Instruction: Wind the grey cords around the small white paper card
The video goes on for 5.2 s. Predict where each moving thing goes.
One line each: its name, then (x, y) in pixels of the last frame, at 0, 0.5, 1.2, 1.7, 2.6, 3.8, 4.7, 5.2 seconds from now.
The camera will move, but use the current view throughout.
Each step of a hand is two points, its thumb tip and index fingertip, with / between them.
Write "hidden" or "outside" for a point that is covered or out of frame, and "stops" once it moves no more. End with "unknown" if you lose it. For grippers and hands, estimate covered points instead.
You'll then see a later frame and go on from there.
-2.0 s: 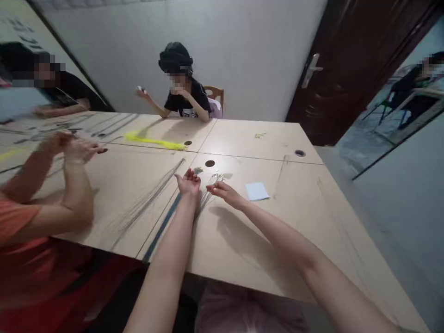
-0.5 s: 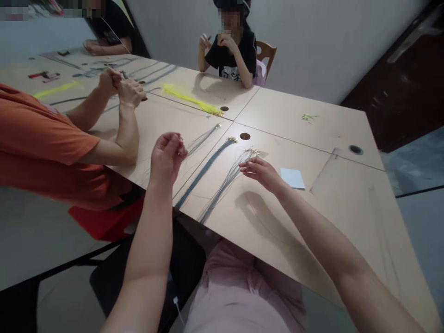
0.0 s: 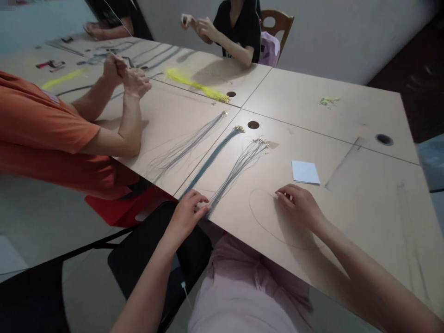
single thin grey cord: (255, 218) (253, 218) hidden hidden hidden (261, 219) (291, 233) (300, 231)
left hand: (209, 207)/(209, 204) (210, 204)/(210, 205) (210, 200)/(212, 201) (212, 200)/(212, 201) (217, 203)/(216, 199) (215, 192)/(212, 185) (294, 168)/(294, 167) (291, 187)/(292, 187)
right hand: (280, 194)/(277, 196) (275, 188)/(271, 186) (224, 198)/(221, 200) (220, 198)/(219, 199) (234, 173)/(230, 174) (278, 144)/(273, 143) (293, 189)/(287, 188) (305, 182)/(302, 179)

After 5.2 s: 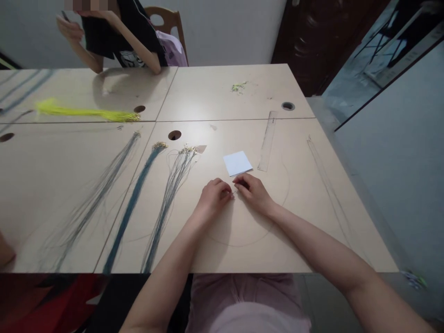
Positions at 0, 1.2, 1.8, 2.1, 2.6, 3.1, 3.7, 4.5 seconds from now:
small white paper card: (237, 163) (237, 163) (235, 165) (232, 175) stops
single thin grey cord: (246, 243) (243, 244) (241, 247) (238, 251) (237, 250) (239, 245) stops
left hand: (230, 195)/(231, 194) (230, 183)/(229, 184) (223, 180)/(222, 179) (220, 181)/(220, 180) (226, 182)/(225, 183) (227, 181)/(226, 182) (230, 182)/(228, 183) (226, 178)/(225, 180)
right hand: (238, 186)/(234, 184) (236, 184)/(233, 183) (237, 182)/(235, 172) (233, 193)/(231, 187) (232, 179)/(228, 181) (232, 180)/(231, 180) (233, 180)/(234, 183) (234, 180)/(234, 183)

